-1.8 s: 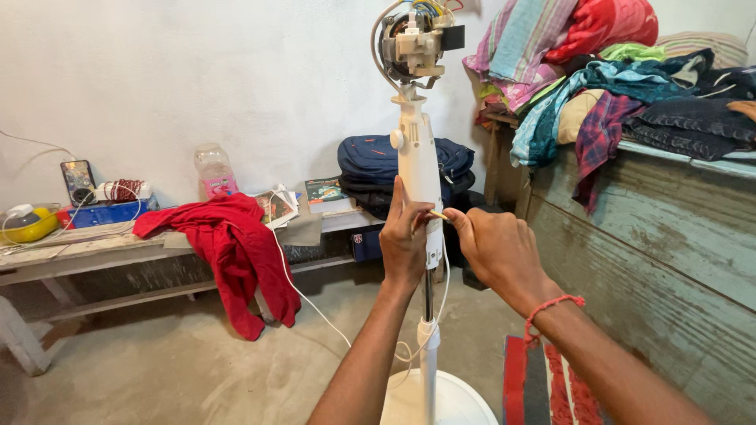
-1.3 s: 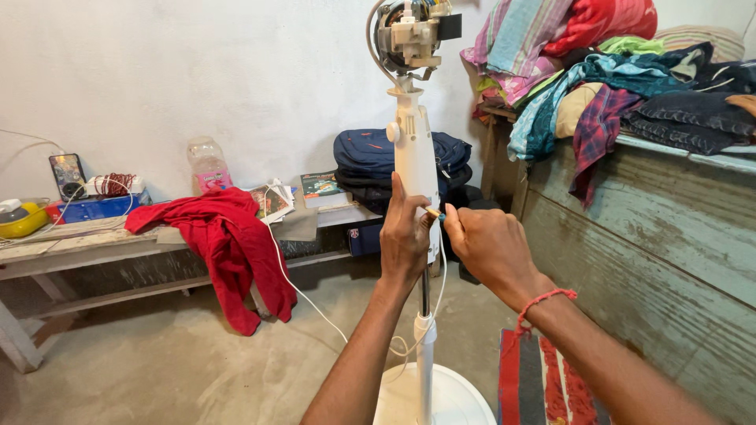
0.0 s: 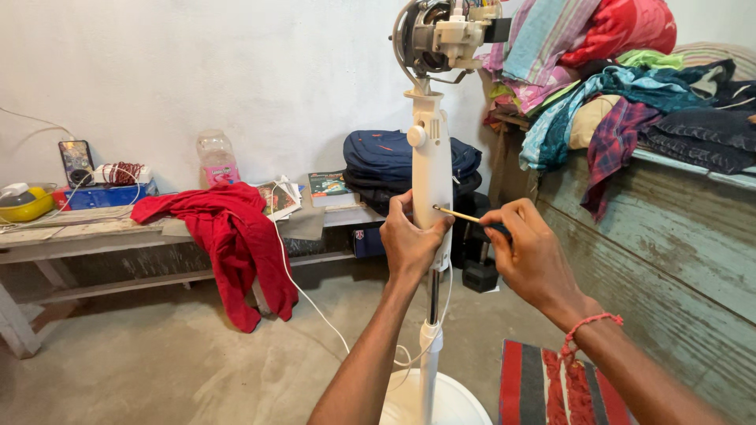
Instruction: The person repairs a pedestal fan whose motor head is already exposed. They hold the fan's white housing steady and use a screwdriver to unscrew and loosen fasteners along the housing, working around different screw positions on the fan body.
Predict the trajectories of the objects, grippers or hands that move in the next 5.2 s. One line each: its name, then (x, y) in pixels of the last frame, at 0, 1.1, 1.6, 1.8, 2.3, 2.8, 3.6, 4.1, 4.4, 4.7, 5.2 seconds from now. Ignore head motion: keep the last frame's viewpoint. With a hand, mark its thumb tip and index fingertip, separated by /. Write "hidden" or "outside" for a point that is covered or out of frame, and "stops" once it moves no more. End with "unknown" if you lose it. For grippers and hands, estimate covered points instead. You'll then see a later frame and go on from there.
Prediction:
blue-handled screwdriver: (480, 221) (496, 241) (460, 226) (455, 221) (444, 218) (453, 217) (474, 215) (524, 278) (498, 300) (485, 293) (485, 287)
left hand: (451, 216)/(415, 192) (455, 219)/(442, 197) (451, 220)/(441, 199) (447, 216)/(439, 198) (439, 211)/(436, 194) (454, 212)/(436, 196) (454, 215)/(431, 202) (451, 230)/(450, 208) (447, 240)/(451, 222) (450, 242)/(453, 223) (455, 238)/(447, 223)
right hand: (489, 235)/(487, 220) (492, 244)/(498, 231) (458, 233)/(464, 220) (452, 229)/(458, 222) (439, 223)/(446, 221) (453, 221)/(458, 219) (480, 199)/(485, 228) (528, 283)/(525, 283) (500, 302)/(492, 291) (487, 293)/(481, 284) (483, 290)/(478, 283)

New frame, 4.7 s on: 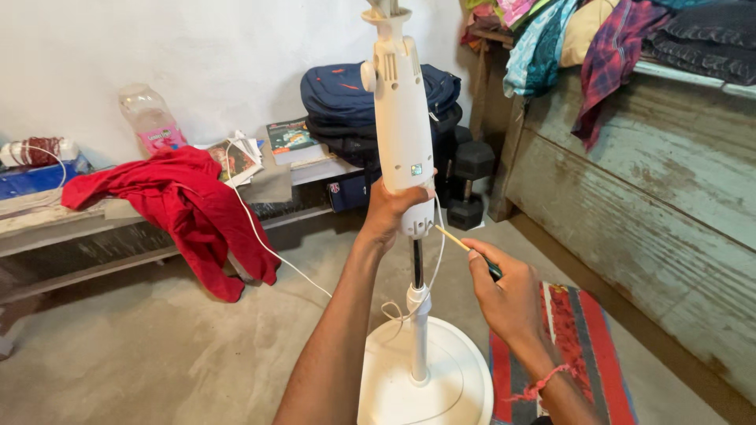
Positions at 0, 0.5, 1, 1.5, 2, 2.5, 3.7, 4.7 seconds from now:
blue-handled screwdriver: (471, 251) (471, 245) (464, 234) (460, 240) (464, 233) (450, 230) (473, 229) (472, 228)
left hand: (428, 195)/(431, 171) (434, 191)/(424, 172) (434, 186)/(425, 169) (431, 187)/(424, 170) (433, 186)/(425, 168) (434, 234)/(450, 239) (451, 213)/(461, 222) (433, 194)/(369, 172)
right hand: (473, 253)/(467, 240) (469, 248)/(463, 239) (464, 236)/(463, 230) (454, 240)/(466, 250) (461, 231)/(454, 239) (456, 232)/(458, 246) (481, 240)/(484, 231) (477, 225)/(477, 230)

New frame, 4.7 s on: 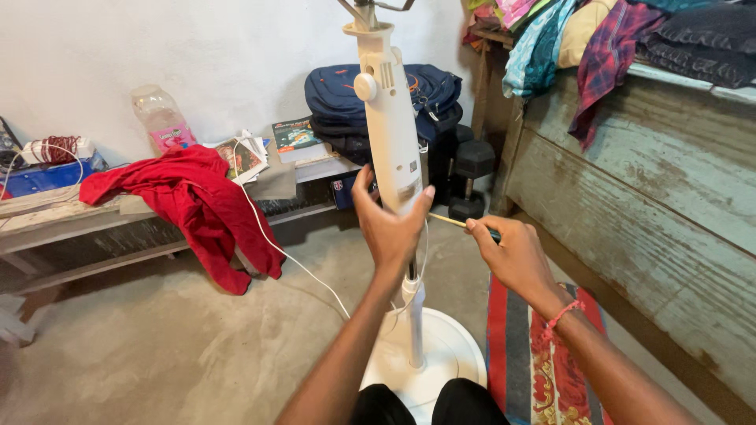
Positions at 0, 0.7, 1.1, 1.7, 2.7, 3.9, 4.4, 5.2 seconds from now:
white pedestal fan: (397, 159) (395, 146) (389, 137) (388, 140) (390, 140) (397, 149) stops
blue-handled screwdriver: (467, 226) (484, 253) (463, 244) (443, 244) (449, 227) stops
left hand: (428, 193)/(369, 172) (416, 181)/(420, 171) (412, 170)/(413, 165) (409, 171)/(411, 165) (414, 171)/(412, 167) (439, 203)/(453, 213) (442, 220)/(450, 215) (441, 215)/(447, 219)
right hand: (471, 223)/(471, 228) (489, 259)/(482, 245) (463, 252)/(466, 240) (443, 253)/(444, 240) (447, 232)/(444, 226) (476, 257)/(481, 237) (468, 239)/(478, 259) (458, 248)/(474, 238)

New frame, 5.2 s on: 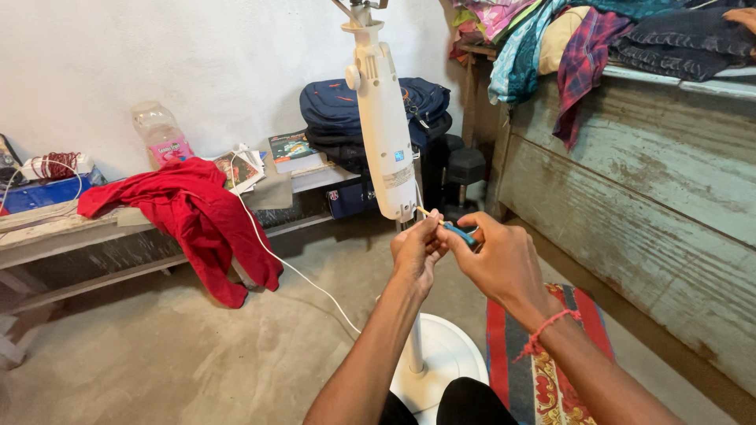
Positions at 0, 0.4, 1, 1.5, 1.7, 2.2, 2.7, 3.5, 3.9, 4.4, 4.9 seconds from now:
blue-handled screwdriver: (445, 224) (443, 226) (445, 228) (443, 228) (444, 220) (445, 223) (450, 219) (466, 224) (514, 219) (529, 218) (530, 217)
left hand: (434, 211)/(440, 216) (432, 214)/(436, 222) (432, 215)/(438, 220) (430, 214)/(438, 218) (424, 209)/(439, 205) (430, 206)/(438, 212) (420, 201)/(402, 177) (402, 165)/(384, 144) (370, 118)/(414, 120) (368, 117)/(412, 130) (376, 129)/(405, 139)
right hand: (450, 238)/(466, 229) (455, 243)/(456, 232) (457, 244)/(463, 233) (455, 243)/(458, 234) (453, 229)/(458, 222) (454, 236)/(457, 227) (461, 231)/(466, 222) (476, 231)/(484, 233) (527, 225)/(529, 227) (547, 222)/(547, 224) (548, 220)/(549, 222)

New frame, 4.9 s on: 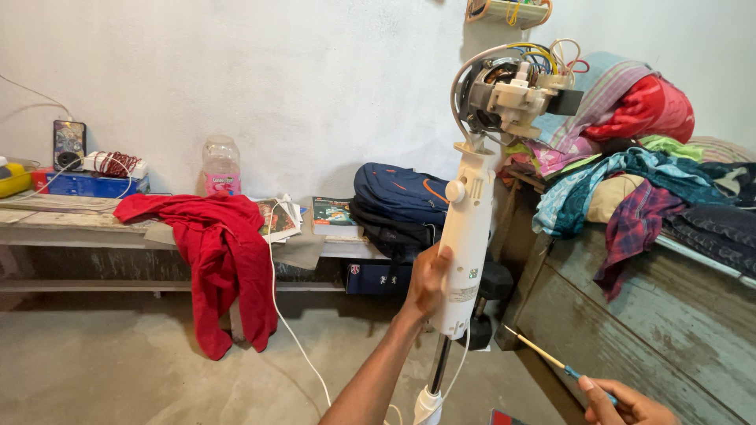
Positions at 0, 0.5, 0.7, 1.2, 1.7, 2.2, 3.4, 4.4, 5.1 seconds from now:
blue-handled screwdriver: (567, 368) (538, 336) (514, 311) (503, 291) (498, 290) (494, 287) stops
left hand: (452, 243)/(468, 256) (471, 282)/(458, 261) (469, 282)/(454, 261) (473, 279)/(456, 258) (476, 279)/(457, 258) (470, 276)/(470, 266) (479, 281)/(473, 260) (475, 278)/(475, 264) (468, 275)/(465, 272)
right hand: (588, 379)/(588, 380) (553, 355)/(557, 348) (526, 328)/(533, 319) (518, 309)/(514, 290) (512, 287)/(508, 315) (499, 312)/(517, 288) (510, 292)/(522, 301) (506, 293)/(512, 297) (500, 283)/(510, 310)

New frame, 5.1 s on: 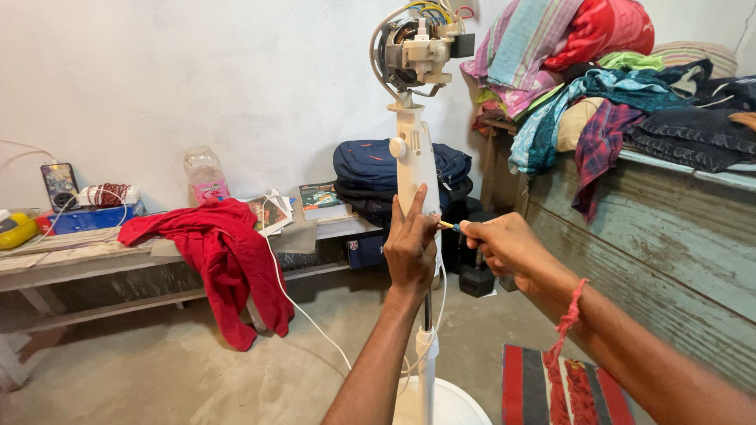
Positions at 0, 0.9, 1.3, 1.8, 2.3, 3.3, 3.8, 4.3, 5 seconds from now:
blue-handled screwdriver: (456, 228) (500, 290) (489, 312) (478, 304) (466, 309) (453, 285) (468, 283) stops
left hand: (435, 223)/(430, 220) (437, 247)/(438, 232) (436, 245)/(436, 229) (438, 244)/(432, 228) (436, 235)/(430, 227) (432, 222)/(428, 216) (409, 258)/(388, 262) (449, 262)/(458, 267) (460, 264)/(464, 266)
right hand: (466, 224)/(478, 246) (508, 298)/(508, 290) (496, 320)/(496, 312) (484, 311)/(485, 303) (468, 319)/(468, 314) (453, 283)/(455, 291) (472, 283)/(471, 281) (486, 294)/(489, 277) (491, 294)/(503, 301)

